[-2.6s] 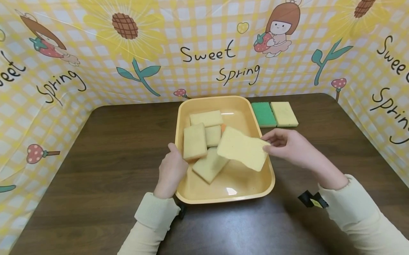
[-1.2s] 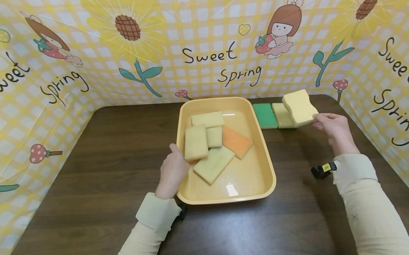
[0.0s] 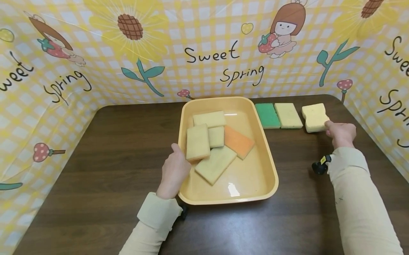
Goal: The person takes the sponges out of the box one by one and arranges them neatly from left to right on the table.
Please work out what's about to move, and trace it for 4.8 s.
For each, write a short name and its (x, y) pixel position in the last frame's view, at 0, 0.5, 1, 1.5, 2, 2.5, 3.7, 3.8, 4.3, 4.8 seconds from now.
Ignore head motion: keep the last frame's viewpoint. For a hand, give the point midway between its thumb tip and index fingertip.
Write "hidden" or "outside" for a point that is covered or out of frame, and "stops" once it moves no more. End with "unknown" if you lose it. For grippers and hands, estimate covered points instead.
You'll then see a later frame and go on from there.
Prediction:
right hand: (318, 124) (316, 123) (313, 124) (312, 124) (311, 123) (310, 124) (316, 111) (316, 107) (289, 97) (263, 109)

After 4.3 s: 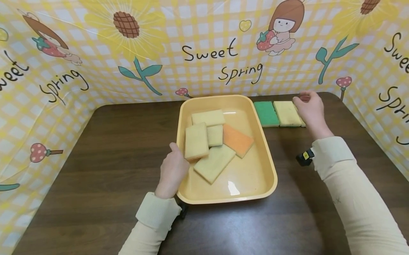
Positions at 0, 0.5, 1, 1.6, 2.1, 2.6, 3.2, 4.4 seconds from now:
right hand: (288, 95) (262, 107) (247, 122) (234, 135) (233, 140) (233, 143) (231, 143) (234, 139)

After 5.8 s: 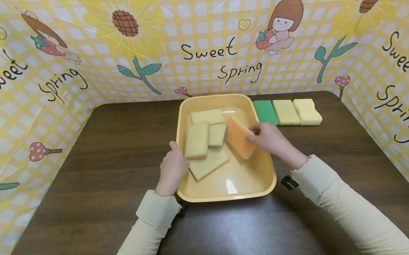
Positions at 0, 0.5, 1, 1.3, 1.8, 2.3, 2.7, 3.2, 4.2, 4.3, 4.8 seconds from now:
orange-topped sponge: (240, 137) (248, 130) (258, 124) (262, 122) (271, 121) (279, 124) (279, 129) (277, 135) (274, 139) stops
right hand: (241, 135) (251, 130) (262, 128) (267, 127) (276, 126) (284, 128) (283, 134) (280, 140) (276, 146) stops

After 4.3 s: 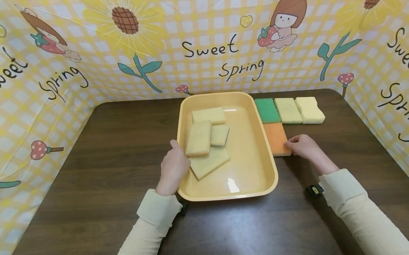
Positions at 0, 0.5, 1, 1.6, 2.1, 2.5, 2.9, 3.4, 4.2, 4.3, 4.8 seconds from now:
right hand: (278, 144) (279, 144) (279, 143) (279, 143) (280, 142) (282, 132) (277, 117) (250, 104) (219, 118) (219, 119) (217, 127)

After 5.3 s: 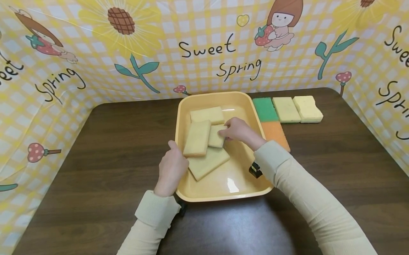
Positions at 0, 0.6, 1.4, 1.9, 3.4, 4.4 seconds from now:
rectangular yellow sponge: (216, 136) (219, 130) (225, 120) (225, 114) (272, 114) (302, 130)
right hand: (215, 134) (219, 125) (226, 115) (231, 111) (275, 119) (304, 137)

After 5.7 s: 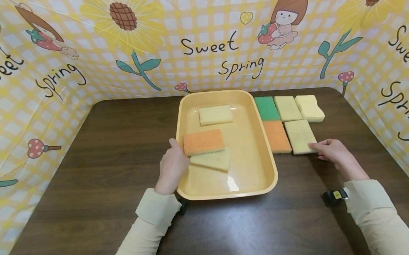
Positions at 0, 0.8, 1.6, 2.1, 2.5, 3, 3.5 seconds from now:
right hand: (304, 146) (302, 146) (301, 145) (301, 145) (301, 145) (303, 142) (303, 132)

